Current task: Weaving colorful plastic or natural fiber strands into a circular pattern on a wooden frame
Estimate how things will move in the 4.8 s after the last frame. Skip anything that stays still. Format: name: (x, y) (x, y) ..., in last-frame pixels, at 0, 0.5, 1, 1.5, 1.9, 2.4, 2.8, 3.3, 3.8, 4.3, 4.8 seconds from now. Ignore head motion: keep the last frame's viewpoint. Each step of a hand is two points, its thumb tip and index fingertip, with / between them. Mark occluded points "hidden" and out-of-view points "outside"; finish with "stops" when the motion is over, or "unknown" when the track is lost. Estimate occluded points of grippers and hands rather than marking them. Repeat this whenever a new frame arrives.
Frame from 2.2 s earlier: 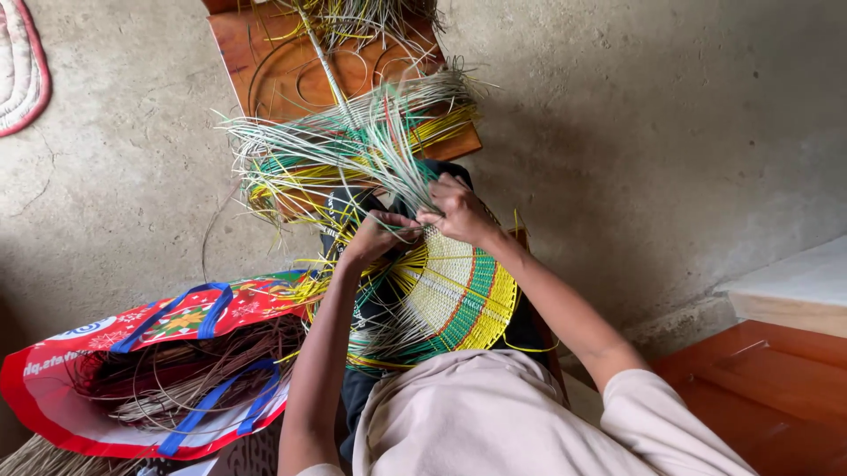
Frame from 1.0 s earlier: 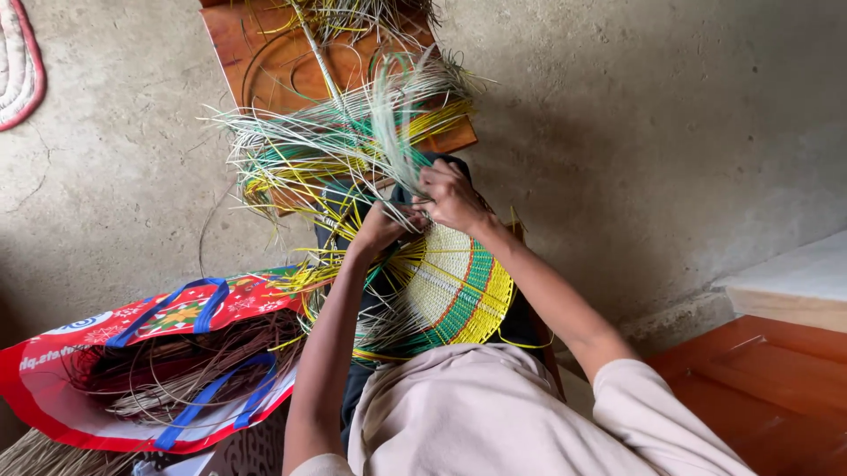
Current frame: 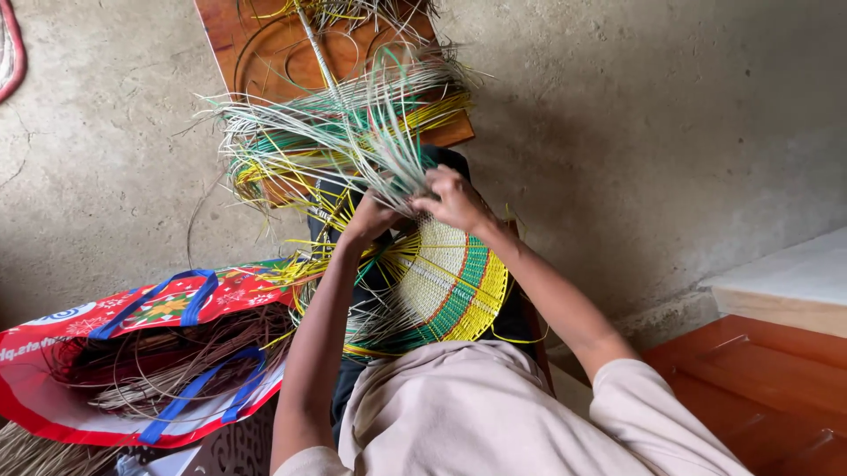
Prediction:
left hand: (416, 211)/(412, 201) (420, 210)/(412, 206) (424, 207)/(417, 192) (420, 205)/(413, 192) (423, 200)/(416, 188) (428, 205)/(420, 192) (424, 204)/(419, 190) (416, 203)/(411, 191) (427, 203)/(417, 192) (420, 204)/(414, 190) (428, 195)/(422, 183)
right hand: (408, 210)/(427, 202) (404, 196)/(416, 193) (410, 186)/(426, 188) (418, 209)/(427, 201) (418, 204)/(437, 198) (406, 189)/(414, 188) (428, 202)/(436, 199) (422, 203)/(435, 200) (414, 186)/(428, 184) (422, 192)/(431, 193) (409, 177)/(421, 179)

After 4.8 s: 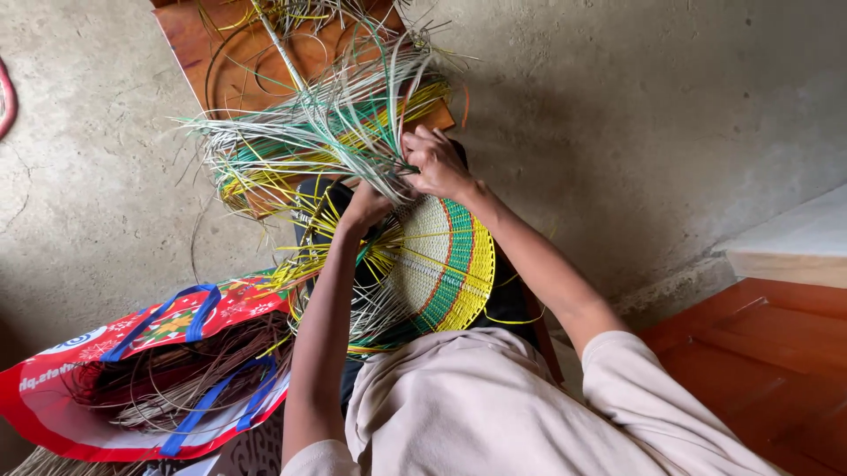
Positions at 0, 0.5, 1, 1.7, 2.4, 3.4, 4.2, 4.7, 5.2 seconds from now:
right hand: (395, 170)/(408, 171) (420, 181)/(432, 183) (416, 187)/(426, 185) (418, 175)/(416, 175) (414, 174)/(423, 172) (412, 175)/(423, 168) (414, 177)/(421, 172) (421, 174)/(421, 174) (414, 166)/(413, 161)

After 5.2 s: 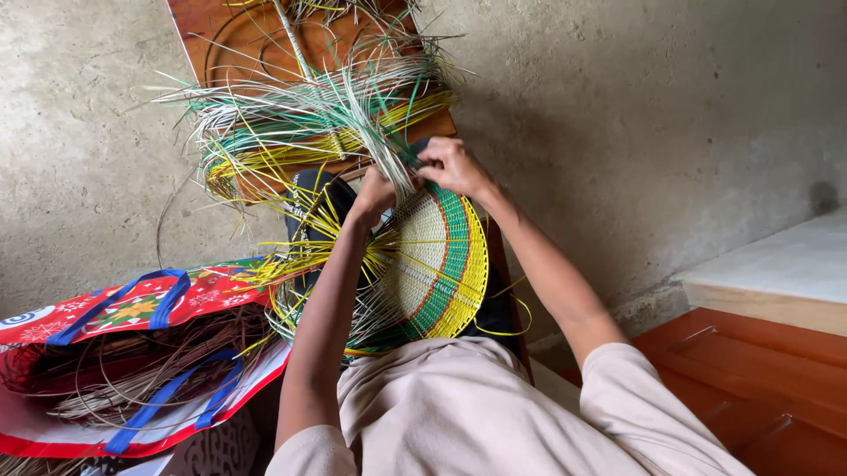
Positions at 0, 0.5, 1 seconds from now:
right hand: (418, 171)/(418, 166) (419, 169)/(427, 168) (435, 181)/(429, 177)

